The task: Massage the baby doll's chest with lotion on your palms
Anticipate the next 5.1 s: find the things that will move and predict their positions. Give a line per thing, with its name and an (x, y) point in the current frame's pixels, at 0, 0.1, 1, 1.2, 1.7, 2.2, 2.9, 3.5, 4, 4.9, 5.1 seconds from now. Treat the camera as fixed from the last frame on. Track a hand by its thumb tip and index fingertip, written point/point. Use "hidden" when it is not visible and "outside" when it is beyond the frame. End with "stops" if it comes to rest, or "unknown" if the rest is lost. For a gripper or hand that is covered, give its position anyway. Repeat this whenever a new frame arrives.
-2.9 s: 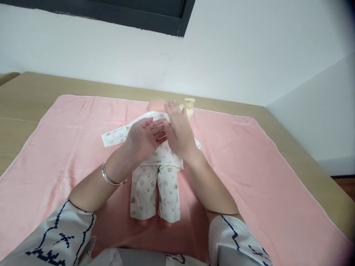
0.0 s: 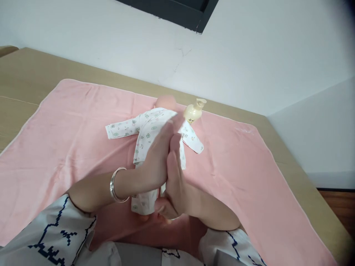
right hand: (149, 210)/(175, 154) (163, 178)/(178, 132) (166, 121)/(168, 112) (162, 128)/(159, 118) (162, 128)/(162, 116) (161, 125)/(162, 114) (164, 123)/(167, 113) (164, 125)/(167, 115) (165, 126)/(167, 117) (164, 125)/(166, 113) (164, 124)/(166, 113)

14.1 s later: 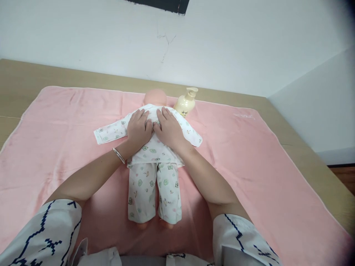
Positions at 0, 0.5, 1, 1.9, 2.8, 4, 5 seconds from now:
left hand: (149, 120)/(150, 113) (150, 120)/(149, 111) (152, 119)/(153, 111) (151, 120)/(153, 112) (149, 121)/(151, 115) (156, 82)/(172, 89) (162, 82)/(172, 86)
right hand: (155, 123)/(157, 110) (154, 123)/(158, 110) (156, 122)/(158, 111) (155, 121)/(155, 109) (156, 122)/(153, 116) (193, 99)/(188, 83) (182, 103)/(184, 86)

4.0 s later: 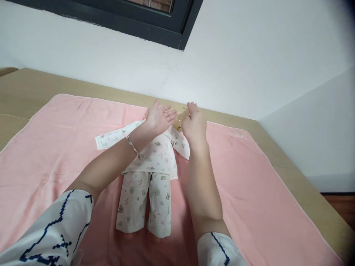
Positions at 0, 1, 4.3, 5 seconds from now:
right hand: (189, 116)/(185, 102) (179, 118)/(182, 104) (100, 222)/(114, 144) (105, 218)/(116, 140)

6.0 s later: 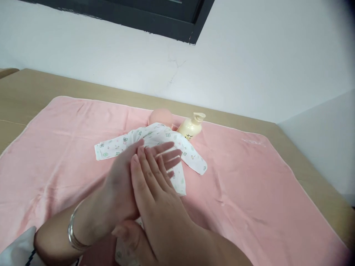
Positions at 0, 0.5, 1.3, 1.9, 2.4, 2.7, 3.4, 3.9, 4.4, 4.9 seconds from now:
right hand: (107, 239)/(130, 156) (122, 224)/(129, 163) (167, 146)/(160, 136) (154, 141)/(154, 131) (156, 139)/(159, 128) (153, 147)/(150, 136) (158, 139)/(163, 129) (159, 137)/(161, 128) (162, 139)/(162, 128) (159, 141)/(159, 133)

